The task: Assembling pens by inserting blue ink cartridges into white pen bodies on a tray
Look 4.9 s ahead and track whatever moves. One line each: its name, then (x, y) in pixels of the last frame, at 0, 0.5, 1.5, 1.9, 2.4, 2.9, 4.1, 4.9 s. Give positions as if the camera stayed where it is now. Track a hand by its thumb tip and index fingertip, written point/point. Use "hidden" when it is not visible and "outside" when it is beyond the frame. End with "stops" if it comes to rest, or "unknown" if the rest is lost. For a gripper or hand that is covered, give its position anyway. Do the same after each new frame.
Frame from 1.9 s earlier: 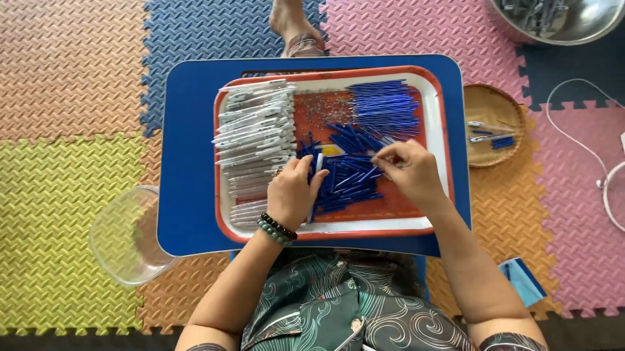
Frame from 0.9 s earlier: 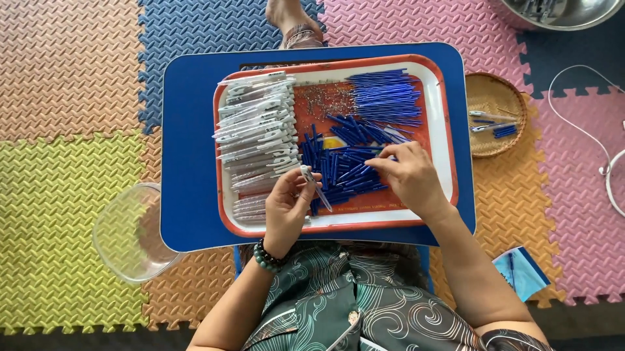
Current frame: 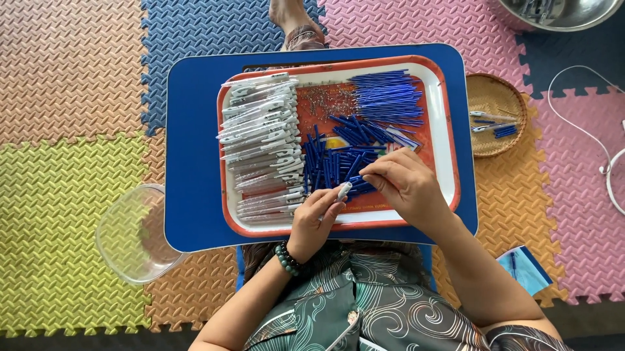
white pen body: (343, 193) (344, 190) (339, 184) (339, 184) (331, 190) (137, 183) (146, 241) (146, 241)
blue plastic pen plunger: (357, 179) (356, 170) (346, 172) (345, 173) (334, 182) (112, 163) hidden hidden
left hand: (340, 202)/(344, 183) (340, 202)/(345, 182) (336, 199)/(339, 183) (336, 199)/(339, 184) (334, 200)/(336, 188) (150, 186)/(145, 183) (177, 214)/(166, 204) (271, 178)/(274, 161)
right hand: (366, 174)/(364, 172) (353, 170)/(356, 159) (346, 167)/(347, 174) (348, 168)/(344, 171) (353, 164)/(351, 155) (336, 142)/(338, 139) (321, 137)/(325, 133) (334, 187)/(330, 183)

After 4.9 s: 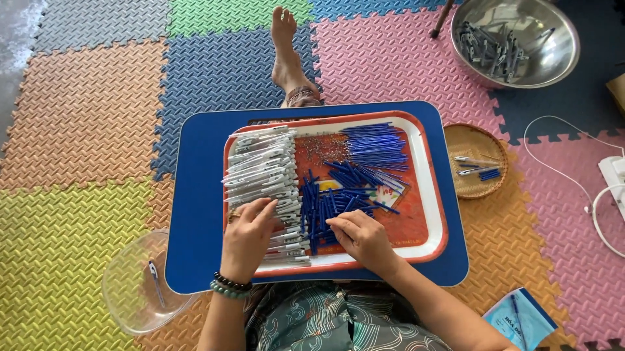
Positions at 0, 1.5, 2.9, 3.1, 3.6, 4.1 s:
white pen body: hidden (315, 224) (332, 234) (327, 235) (327, 225) (331, 228)
thin blue ink cartridge: hidden hidden hidden (379, 181) (384, 180) (367, 207)
left hand: (274, 219)/(277, 203) (319, 236)/(316, 221) (336, 248)/(337, 230) (330, 244)/(333, 229) stops
right hand: (332, 226)/(328, 222) (334, 213)/(334, 207) (342, 230)/(337, 223) (393, 190)/(394, 188) (401, 196)/(408, 197) (394, 201)/(404, 187)

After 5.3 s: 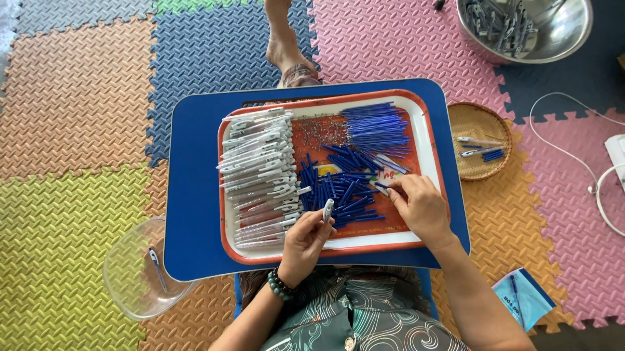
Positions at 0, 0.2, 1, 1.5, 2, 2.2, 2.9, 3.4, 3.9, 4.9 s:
white pen body: (327, 211) (329, 210) (330, 212) (332, 212) (331, 211) (330, 210) (331, 210) (332, 204) (335, 205) (335, 201)
blue plastic pen plunger: (384, 186) (377, 182) (351, 184) (341, 191) (338, 191) (335, 193) (336, 197) (338, 189) (344, 189) (344, 188)
right hand: (389, 190)/(389, 188) (375, 192)/(372, 185) (351, 192)/(347, 171) (344, 192)/(338, 178) (340, 191)/(333, 179) (337, 192)/(329, 181) (340, 197)/(333, 185) (343, 178)/(336, 177) (350, 181)/(345, 178) (345, 185)/(348, 186)

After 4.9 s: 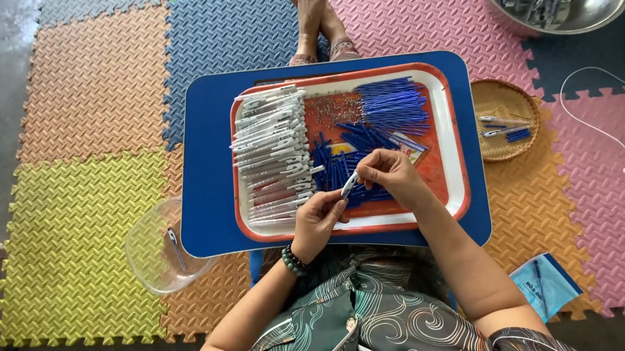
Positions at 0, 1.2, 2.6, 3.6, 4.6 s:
white pen body: (349, 185) (321, 193) (170, 243) stops
left hand: (341, 203)/(342, 190) (326, 203)/(327, 195) (242, 208)/(234, 197) (290, 225)/(290, 206) (343, 211)/(345, 199)
right hand: (359, 169)/(361, 171) (367, 143)/(367, 136) (341, 133)/(341, 127) (357, 176)/(355, 163) (347, 192)/(348, 185)

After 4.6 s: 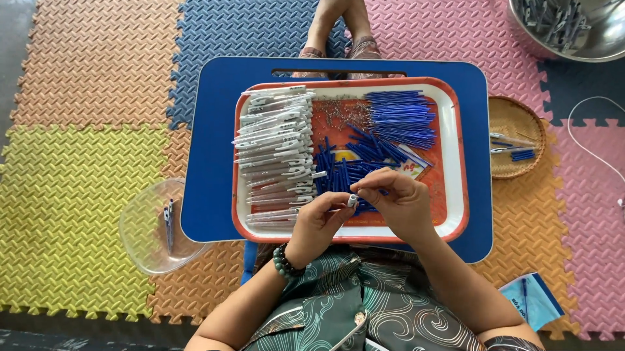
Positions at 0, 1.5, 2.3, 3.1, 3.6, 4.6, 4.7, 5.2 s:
thin blue ink cartridge: hidden (422, 158) (376, 182) hidden hidden hidden hidden hidden
right hand: (358, 192)/(360, 185) (455, 158)/(457, 157) (398, 163)/(406, 160) (370, 180)/(372, 176) (377, 186)/(373, 182) (368, 181)/(362, 170) (365, 178)/(364, 170) (375, 171)/(373, 167)

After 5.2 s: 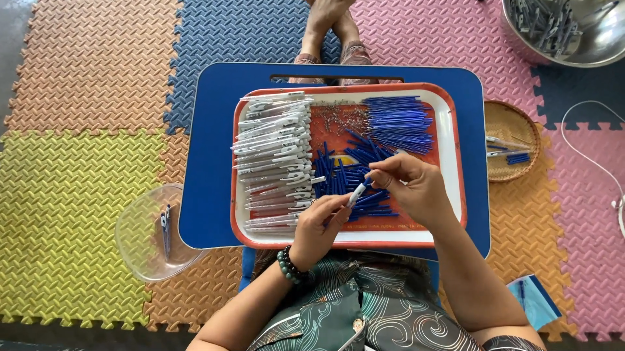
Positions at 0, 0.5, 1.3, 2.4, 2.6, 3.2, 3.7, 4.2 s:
white pen body: (355, 196) (350, 197) (347, 200) (300, 189) (162, 186) (181, 250) stops
left hand: (346, 209)/(351, 195) (341, 212)/(345, 197) (339, 219)/(339, 203) (294, 206)/(297, 191) (165, 195)/(158, 188) (225, 186)/(226, 177) (299, 196)/(296, 182) (312, 184)/(310, 182)
right hand: (373, 171)/(371, 167) (369, 177)/(364, 178) (357, 179)/(358, 194) (367, 163)/(361, 166) (375, 142)/(376, 143) (321, 148)/(326, 143) (338, 160)/(342, 155) (350, 161)/(354, 156)

